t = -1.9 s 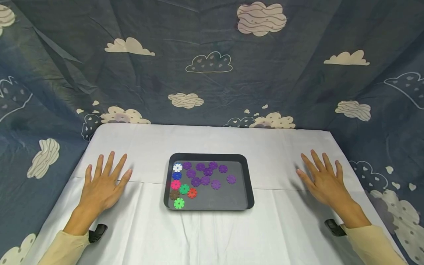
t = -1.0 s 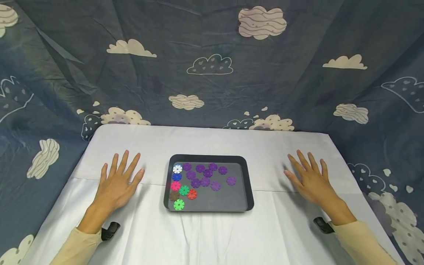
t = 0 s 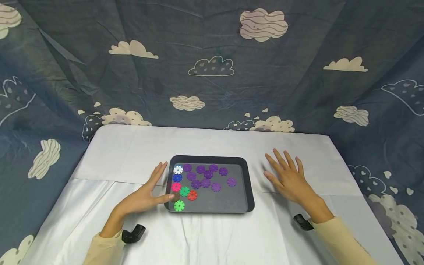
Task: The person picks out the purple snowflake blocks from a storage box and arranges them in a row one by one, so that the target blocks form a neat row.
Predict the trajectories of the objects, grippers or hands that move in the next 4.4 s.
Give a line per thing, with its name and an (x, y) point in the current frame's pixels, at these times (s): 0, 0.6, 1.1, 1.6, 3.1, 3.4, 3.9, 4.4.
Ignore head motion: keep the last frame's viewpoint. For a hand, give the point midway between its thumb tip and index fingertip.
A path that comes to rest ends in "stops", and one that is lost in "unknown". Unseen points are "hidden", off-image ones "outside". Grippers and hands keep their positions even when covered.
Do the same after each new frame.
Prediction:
purple snowflake block: (232, 183) (232, 183) (232, 183) (232, 183) (233, 182) (234, 180) (231, 173) (241, 165)
right hand: (270, 163) (252, 163) (239, 167) (232, 175) (237, 184) (237, 184) (235, 174) (247, 165)

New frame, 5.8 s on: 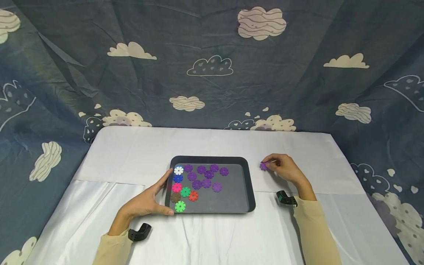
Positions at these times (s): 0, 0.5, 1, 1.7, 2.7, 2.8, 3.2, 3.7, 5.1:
right hand: (271, 163) (271, 165) (271, 165) (270, 163) (260, 164) (258, 165) (245, 167) (231, 175) (222, 186)

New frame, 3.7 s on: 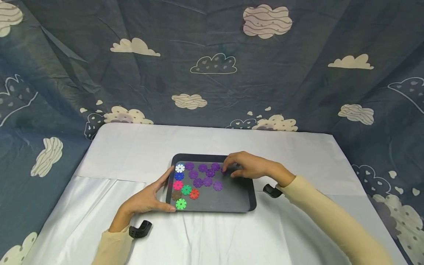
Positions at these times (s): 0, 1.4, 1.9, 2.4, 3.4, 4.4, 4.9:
purple snowflake block: (218, 186) (218, 186) (218, 186) (219, 187) (220, 187) (220, 182) (227, 172)
right hand: (233, 174) (224, 185) (225, 187) (227, 187) (228, 189) (226, 181) (232, 170)

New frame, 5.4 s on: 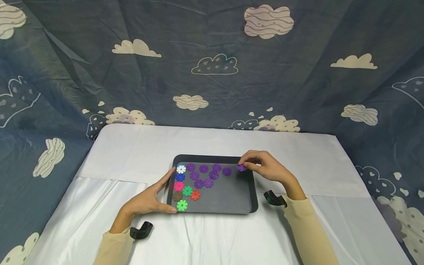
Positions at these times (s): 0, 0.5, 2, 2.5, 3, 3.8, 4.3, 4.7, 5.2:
purple snowflake block: (242, 168) (253, 164) (276, 166) (276, 167) stops
right hand: (246, 165) (259, 161) (283, 164) (282, 165) (281, 165) (281, 166) (281, 166) (279, 164) (275, 158)

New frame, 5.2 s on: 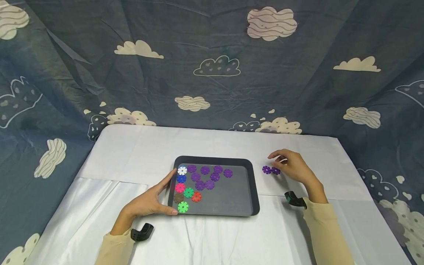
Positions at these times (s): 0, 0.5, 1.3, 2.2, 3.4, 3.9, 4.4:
right hand: (277, 160) (266, 160) (249, 164) (236, 172) stops

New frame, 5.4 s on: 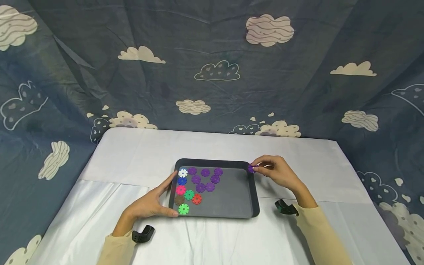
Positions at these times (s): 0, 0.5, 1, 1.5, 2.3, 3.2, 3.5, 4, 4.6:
purple snowflake block: (252, 169) (267, 166) (276, 167) (285, 169) (285, 172) stops
right hand: (258, 167) (272, 165) (282, 165) (291, 165) (291, 169) (292, 171) (291, 171) (292, 171) (285, 165)

